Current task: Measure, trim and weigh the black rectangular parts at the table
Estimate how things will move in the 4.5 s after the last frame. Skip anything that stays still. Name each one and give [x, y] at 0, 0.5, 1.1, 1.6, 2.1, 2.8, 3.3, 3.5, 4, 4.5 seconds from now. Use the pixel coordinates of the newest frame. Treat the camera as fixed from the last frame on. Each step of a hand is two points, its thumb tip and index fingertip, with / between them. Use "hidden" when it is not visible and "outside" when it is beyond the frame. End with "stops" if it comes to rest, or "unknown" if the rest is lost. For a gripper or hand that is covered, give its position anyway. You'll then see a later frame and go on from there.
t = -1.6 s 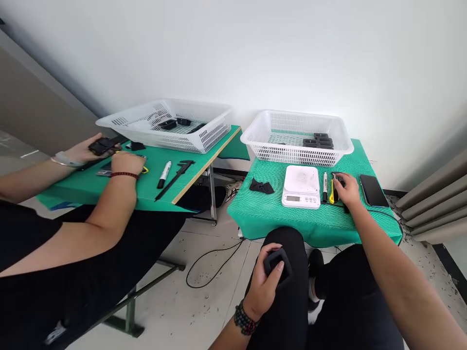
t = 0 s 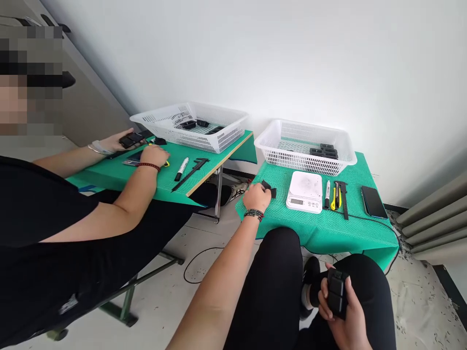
black rectangular plastic part: [336, 292] [344, 299] [345, 287] [337, 280] [328, 272] [323, 280] [326, 277] [326, 277] [328, 276] [325, 274]
black sandpaper piece: [269, 189] [272, 191] [280, 192] [355, 276] [333, 259] [329, 264] [326, 282] [324, 280] [326, 267] [321, 273]
left hand: [266, 189]/[266, 190] [271, 194]/[267, 193] [275, 189]/[277, 194] [341, 271]/[342, 270] [323, 257]/[317, 263] [324, 265]/[303, 265] [318, 248]/[310, 244] [313, 248]/[317, 250] [319, 254]/[313, 263] [320, 257]/[314, 254]
right hand: [345, 274]/[327, 265] [353, 281]/[334, 273] [353, 266]/[347, 273] [349, 246]/[335, 245] [324, 266]/[330, 255] [331, 255]/[324, 254] [338, 259]/[329, 256] [339, 258]/[326, 255] [342, 254]/[336, 251] [335, 261]/[326, 258]

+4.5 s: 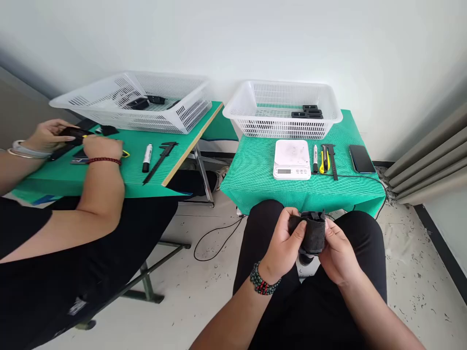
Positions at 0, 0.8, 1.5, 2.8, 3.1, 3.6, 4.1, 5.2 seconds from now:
black rectangular plastic part: [314, 234] [310, 243] [312, 248] [317, 240] [315, 239] [305, 230] [314, 233] [311, 234]
black sandpaper piece: [311, 233] [310, 243] [311, 243] [315, 234] [313, 226] [306, 217] [311, 220] [308, 223]
left hand: [307, 220]/[303, 218] [307, 220]/[309, 235] [307, 222]/[318, 236] [307, 227]/[319, 234] [305, 220]/[320, 227] [299, 209]/[305, 214] [315, 219]/[314, 217] [311, 221]/[311, 222]
right hand: [322, 221]/[315, 220] [318, 223]/[310, 226] [315, 224]/[309, 234] [324, 225]/[319, 230] [326, 216]/[316, 225] [314, 224]/[310, 217] [321, 223]/[313, 217] [315, 221]/[312, 222]

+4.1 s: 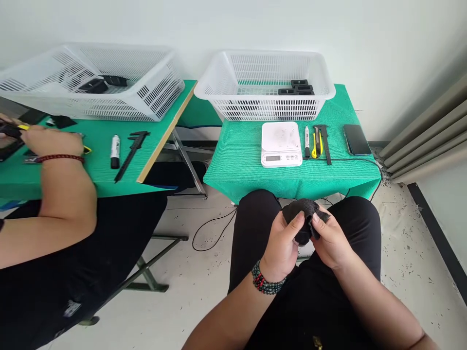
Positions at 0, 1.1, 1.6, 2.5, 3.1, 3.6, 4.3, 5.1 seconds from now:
black rectangular plastic part: [304, 226] [302, 226] [299, 222] [314, 206] [308, 209] [323, 211] [322, 212] [315, 214]
black sandpaper piece: [301, 211] [298, 214] [295, 209] [264, 198] [297, 216] [317, 210] [315, 210] [306, 223]
left hand: [305, 211]/[305, 207] [301, 213]/[302, 212] [294, 209]/[296, 208] [247, 205]/[252, 205] [305, 216]/[297, 204] [327, 214]/[312, 212] [321, 214]/[309, 219] [325, 235]/[313, 221]
right hand: [312, 215]/[304, 207] [306, 212]/[303, 212] [309, 207]/[302, 207] [328, 204]/[322, 200] [325, 217]/[307, 203] [328, 195]/[315, 190] [333, 194]/[321, 198] [332, 198]/[306, 206]

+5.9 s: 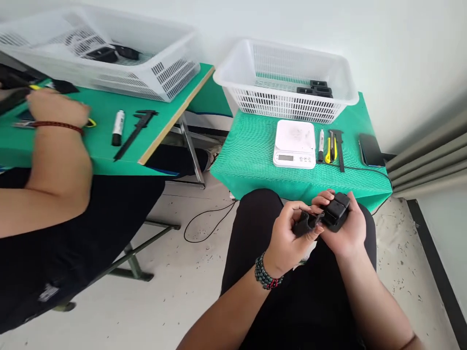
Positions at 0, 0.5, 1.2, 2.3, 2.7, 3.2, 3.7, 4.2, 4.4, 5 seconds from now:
black rectangular plastic part: [336, 212] [335, 207] [342, 236] hidden hidden [338, 238] [345, 237] [329, 231] [324, 227] [310, 234]
black sandpaper piece: [306, 224] [325, 229] [321, 242] [334, 247] [330, 248] [338, 251] [342, 253] [324, 229] [320, 223] [303, 224]
left hand: [323, 225]/[309, 213] [331, 242]/[329, 195] [313, 232]/[326, 198] [333, 249]/[325, 199] [333, 253]/[330, 208] [337, 262]/[346, 224] [343, 266]/[352, 228] [319, 232]/[332, 205] [316, 228]/[328, 204] [307, 223]/[315, 210]
right hand: [344, 191]/[336, 193] [349, 187]/[339, 192] [355, 225]/[333, 234] [322, 234]/[316, 248] unknown

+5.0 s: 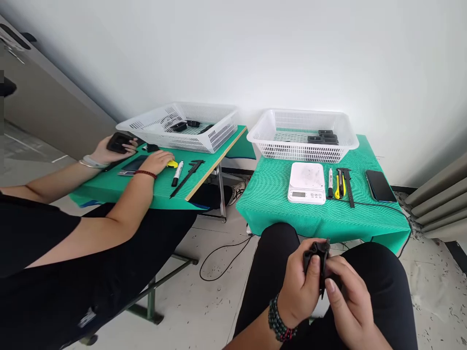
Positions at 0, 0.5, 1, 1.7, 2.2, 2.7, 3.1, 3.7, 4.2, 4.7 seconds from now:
black rectangular plastic part: [321, 267] [324, 273] [332, 273] [367, 266] [369, 269] [371, 264] [347, 279] [349, 274] [366, 269] [347, 278]
black sandpaper piece: [314, 257] [312, 257] [319, 278] hidden hidden hidden hidden hidden hidden [342, 252]
left hand: [316, 255]/[326, 243] [319, 249]/[332, 252] [323, 285]/[326, 250] [371, 279]/[371, 243] [388, 287]/[376, 244] [388, 286]/[376, 243] [344, 238]/[351, 226] [343, 239]/[346, 228] [370, 288]/[360, 245] [342, 248]/[343, 232]
right hand: [327, 286]/[323, 266] [318, 294]/[318, 252] [331, 282]/[327, 248] [371, 262]/[366, 245] [381, 264]/[366, 244] [379, 266]/[372, 235] [344, 291]/[349, 249] [342, 290]/[358, 246] [382, 275]/[368, 240] [362, 279]/[356, 248]

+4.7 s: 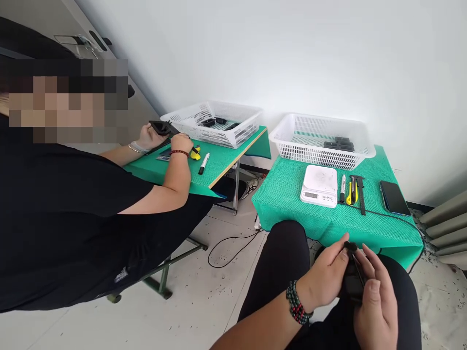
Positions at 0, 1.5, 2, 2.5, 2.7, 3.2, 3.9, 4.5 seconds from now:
black rectangular plastic part: [353, 276] [344, 265] [357, 300] [405, 342] [404, 343] [363, 303] [341, 214] [336, 207]
black sandpaper piece: [350, 252] [315, 242] [335, 316] outside [377, 349] [337, 304] [326, 212] [324, 208]
left hand: [350, 247]/[352, 234] [316, 247]/[321, 246] outside/[345, 286] outside/[391, 310] outside/[398, 304] [380, 349]/[354, 280] [346, 230]/[335, 203] [342, 220]/[335, 192]
right hand: [368, 278]/[364, 251] [353, 253]/[344, 241] [370, 291]/[357, 273] outside/[407, 301] outside/[404, 303] [406, 325]/[367, 264] [338, 231]/[332, 199] [328, 217]/[331, 191]

